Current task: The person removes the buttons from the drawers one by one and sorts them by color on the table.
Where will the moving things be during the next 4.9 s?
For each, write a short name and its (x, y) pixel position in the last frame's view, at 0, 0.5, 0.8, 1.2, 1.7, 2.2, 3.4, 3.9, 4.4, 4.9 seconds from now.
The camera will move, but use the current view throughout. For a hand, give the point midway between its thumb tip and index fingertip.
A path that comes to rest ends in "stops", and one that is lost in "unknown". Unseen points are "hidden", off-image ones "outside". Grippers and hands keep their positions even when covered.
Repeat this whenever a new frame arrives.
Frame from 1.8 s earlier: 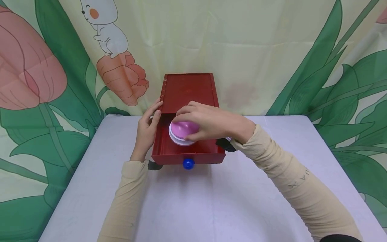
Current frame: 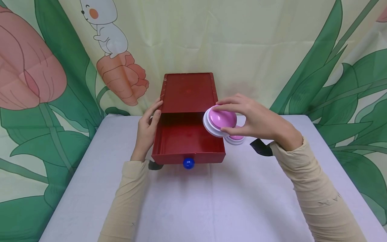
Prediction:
pink button with white base: (220, 121) (230, 121) (235, 121) (242, 123) (249, 123) (255, 125) (258, 126) (259, 128) (258, 132) (257, 134)
right hand: (221, 121) (232, 122) (237, 122) (244, 123) (251, 124) (255, 125) (259, 125) (259, 127) (258, 130) (256, 132)

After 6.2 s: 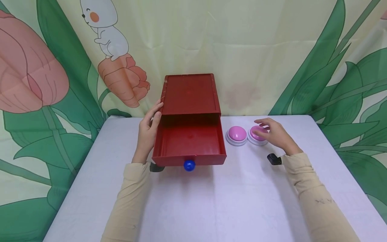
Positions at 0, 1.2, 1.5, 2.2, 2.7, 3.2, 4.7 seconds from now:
right hand: (257, 128) (251, 129) (249, 131) (243, 137) (237, 147) (228, 157) (197, 169)

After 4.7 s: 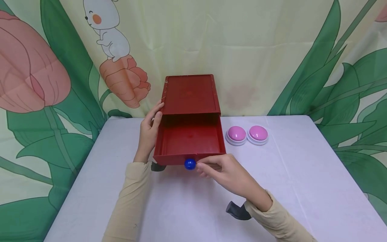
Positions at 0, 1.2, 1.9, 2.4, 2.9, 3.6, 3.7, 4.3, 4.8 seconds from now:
red drawer with blue knob: (190, 143) (190, 143) (190, 141) (190, 139) (190, 137) (190, 133) (190, 132) (190, 129) (190, 127)
right hand: (198, 167) (189, 171) (189, 167) (188, 162) (188, 157) (188, 151) (188, 149) (188, 142) (188, 137)

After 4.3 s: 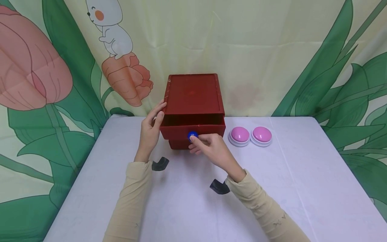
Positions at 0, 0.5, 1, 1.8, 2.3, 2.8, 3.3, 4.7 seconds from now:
right hand: (191, 143) (191, 138) (191, 136) (191, 131) (191, 130) (198, 135) (197, 141) (193, 144)

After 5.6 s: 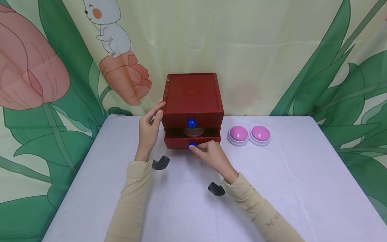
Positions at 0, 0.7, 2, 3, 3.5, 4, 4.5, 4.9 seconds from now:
red drawer with blue knob: (192, 141) (193, 144) (193, 149) (193, 153) (194, 155) (194, 157) stops
right hand: (192, 153) (193, 158) (194, 168) (194, 172) stops

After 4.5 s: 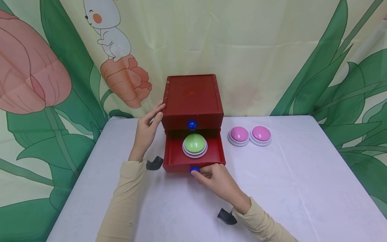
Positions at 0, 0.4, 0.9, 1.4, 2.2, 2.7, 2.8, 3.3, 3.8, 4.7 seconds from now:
right hand: (194, 177) (195, 175) (199, 170) (202, 162) (197, 147) stops

